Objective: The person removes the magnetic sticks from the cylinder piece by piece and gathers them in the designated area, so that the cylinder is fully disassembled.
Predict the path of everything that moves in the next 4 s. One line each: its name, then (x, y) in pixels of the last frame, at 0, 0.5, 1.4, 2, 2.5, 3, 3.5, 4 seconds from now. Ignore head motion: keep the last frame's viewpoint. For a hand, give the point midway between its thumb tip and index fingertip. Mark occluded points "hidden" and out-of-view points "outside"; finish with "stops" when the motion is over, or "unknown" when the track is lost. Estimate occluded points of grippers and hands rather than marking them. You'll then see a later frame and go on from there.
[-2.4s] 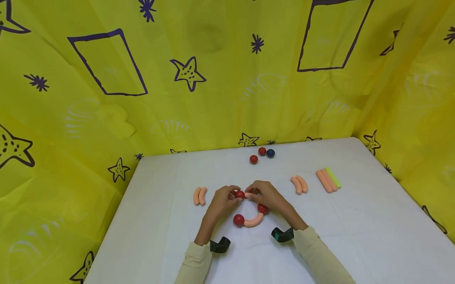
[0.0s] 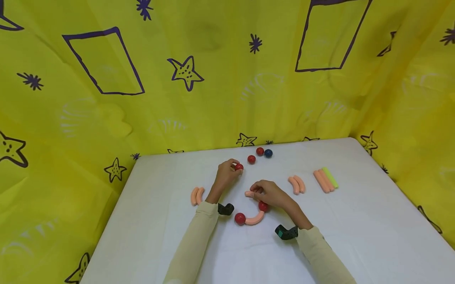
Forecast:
red magnetic ball: (239, 167) (240, 160) stops
red magnetic ball: (264, 206) (264, 206) (264, 206) (264, 206) (264, 206) (263, 205) (260, 197) (252, 192)
red magnetic ball: (240, 219) (241, 219) (240, 220) (240, 219) (240, 219) (240, 219) (248, 222) (255, 219)
curved peach magnetic stick: (253, 195) (253, 195) (254, 195) (254, 195) (254, 195) (255, 195) (248, 194) (241, 194)
curved peach magnetic stick: (256, 220) (256, 220) (256, 221) (256, 220) (256, 220) (256, 220) (261, 214) (260, 206)
left hand: (244, 168) (245, 160) (246, 161) (245, 159) (251, 174) (257, 193) (254, 195) (247, 196)
right hand: (254, 194) (257, 194) (257, 194) (258, 194) (261, 196) (262, 202) (260, 198) (253, 194)

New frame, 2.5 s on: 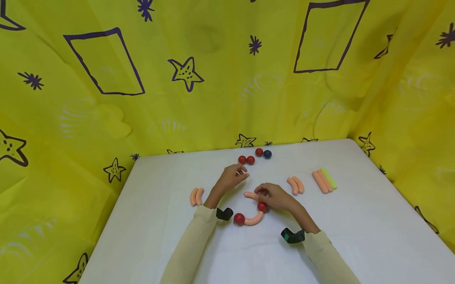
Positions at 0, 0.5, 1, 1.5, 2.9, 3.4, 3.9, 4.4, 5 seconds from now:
red magnetic ball: (263, 207) (263, 205) (259, 197) (251, 193) stops
red magnetic ball: (240, 219) (240, 219) (247, 222) (254, 219) stops
curved peach magnetic stick: (253, 196) (254, 195) (247, 194) (240, 194) (238, 196) (216, 183) (182, 187) (183, 195) (186, 196)
curved peach magnetic stick: (255, 220) (255, 220) (261, 214) (259, 207) stops
left hand: (251, 174) (257, 194) (254, 195) (246, 196) (245, 196) (223, 183) (189, 186) (187, 191) (190, 191)
right hand: (260, 196) (261, 203) (259, 199) (252, 194) stops

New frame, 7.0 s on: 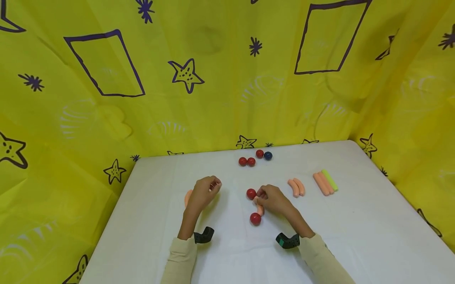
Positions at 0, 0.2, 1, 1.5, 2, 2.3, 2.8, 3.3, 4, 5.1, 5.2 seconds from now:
red magnetic ball: (251, 194) (249, 194) (244, 201) (236, 195) (234, 194) (234, 191) (233, 169) (234, 162) stops
red magnetic ball: (255, 219) (257, 220) (266, 217) stops
left hand: (224, 185) (237, 191) (250, 202) (243, 197) (239, 195) (239, 192) (237, 167) (237, 161) (237, 163) (233, 169) (234, 173)

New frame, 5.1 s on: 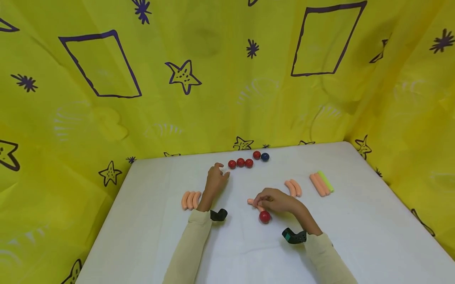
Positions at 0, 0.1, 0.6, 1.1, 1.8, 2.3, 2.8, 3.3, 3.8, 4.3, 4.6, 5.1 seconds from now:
red magnetic ball: (265, 217) (265, 216) (249, 210) (242, 198) (243, 197) (243, 197) (242, 196) (234, 192) (229, 180) (223, 166) stops
left hand: (230, 171) (231, 174) (236, 182) (243, 191) (249, 197) (249, 197) (249, 197) (239, 192) (234, 181) (228, 165) stops
right hand: (261, 205) (261, 205) (259, 201) (259, 197) (252, 201) stops

